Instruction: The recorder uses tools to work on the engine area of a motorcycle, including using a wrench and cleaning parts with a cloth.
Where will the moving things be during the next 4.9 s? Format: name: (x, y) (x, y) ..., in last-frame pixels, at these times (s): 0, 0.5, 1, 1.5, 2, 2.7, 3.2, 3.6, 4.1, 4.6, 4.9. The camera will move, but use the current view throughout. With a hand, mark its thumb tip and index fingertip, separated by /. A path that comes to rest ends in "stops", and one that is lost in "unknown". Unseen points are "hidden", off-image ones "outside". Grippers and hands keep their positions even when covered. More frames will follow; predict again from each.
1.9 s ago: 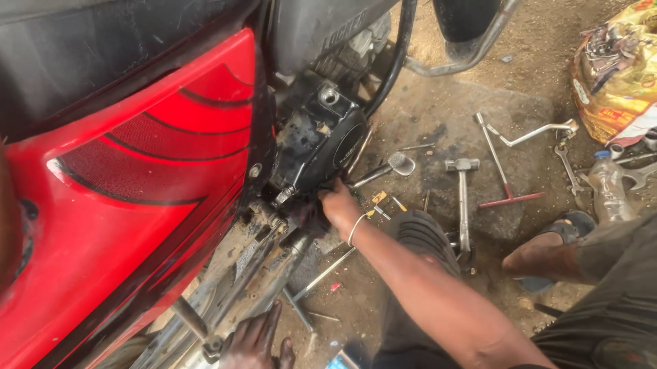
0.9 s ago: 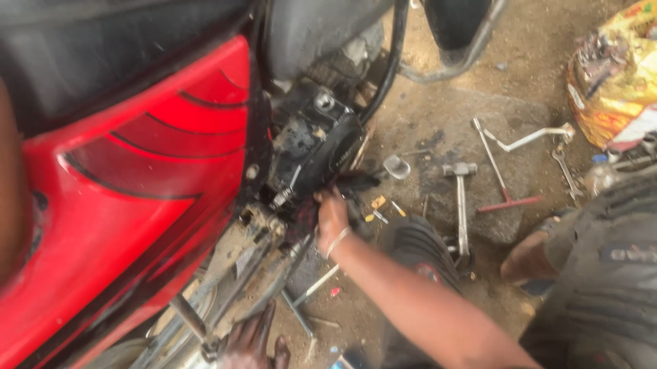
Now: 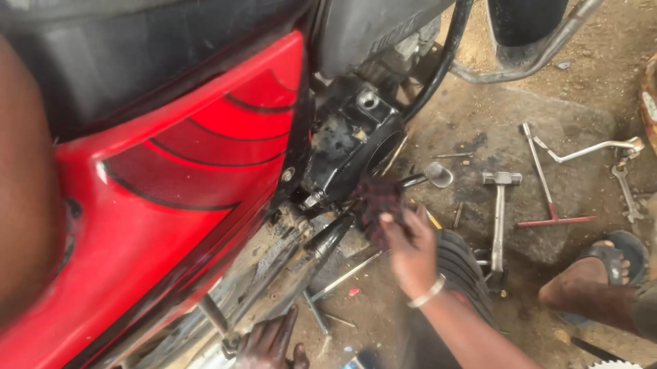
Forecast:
dark maroon checked cloth: (378, 207) (365, 197) (352, 201) (320, 235) (335, 212) (334, 228) (335, 228) (347, 213) (395, 282) (440, 139) (413, 141)
left hand: (293, 340)/(290, 310) (295, 346)/(285, 309) (292, 350)/(282, 310) (287, 358)/(278, 317) (289, 351)/(283, 312) (286, 354)/(283, 310) (288, 354)/(283, 314) (286, 355)/(284, 317) (279, 349)/(277, 316) (281, 343)/(283, 322) (279, 345)/(290, 320)
right hand: (390, 214)/(384, 207) (341, 227)/(342, 203) (336, 235)/(340, 208) (329, 223)/(316, 224) (333, 214)/(334, 208) (338, 230)/(334, 225) (339, 224)/(336, 217) (329, 209)/(330, 203) (425, 294)/(428, 285) (447, 132)/(450, 124) (410, 137)/(412, 123)

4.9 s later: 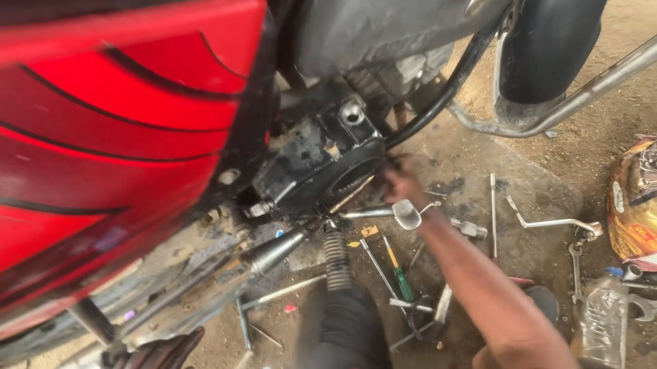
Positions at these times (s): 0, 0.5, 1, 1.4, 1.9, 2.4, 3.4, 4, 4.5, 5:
dark maroon checked cloth: (386, 170) (393, 165) (442, 146) (433, 184) (359, 205) (392, 175) (374, 190) (354, 209) (412, 147) (357, 201)
left hand: (174, 352)/(196, 327) (170, 343)/(188, 320) (453, 218)/(431, 195) (437, 223)/(424, 215) (442, 227)/(438, 213) (437, 234)/(431, 208) (434, 231)/(432, 214) (439, 240)/(419, 206) (461, 244)/(437, 201) (452, 232)/(435, 188)
right hand: (384, 166)/(390, 152) (397, 189)/(372, 174) (460, 158)/(461, 136) (443, 201)/(434, 172) (368, 233)/(351, 202) (398, 195)/(385, 176) (392, 165)/(384, 163) (360, 201)/(354, 199) (403, 144)/(403, 133) (363, 180)/(355, 185)

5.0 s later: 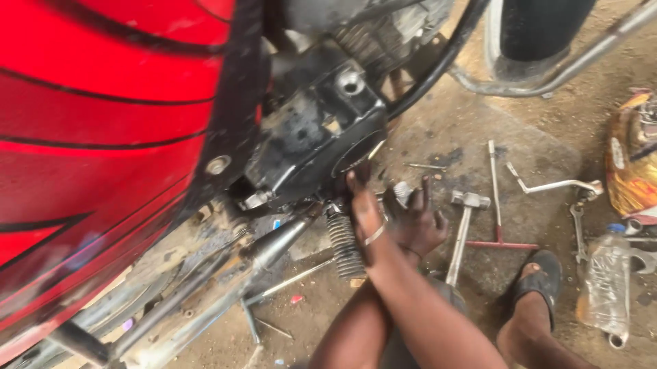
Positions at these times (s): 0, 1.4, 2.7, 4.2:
dark maroon checked cloth: (344, 193) (319, 232) (309, 235) (319, 241)
left hand: (440, 218)/(421, 175) (435, 207)/(417, 174) (435, 205)/(422, 172) (437, 213)/(427, 178)
right hand: (349, 172)/(341, 177) (338, 211)/(327, 213) (316, 218)/(303, 217) (311, 211)/(314, 209)

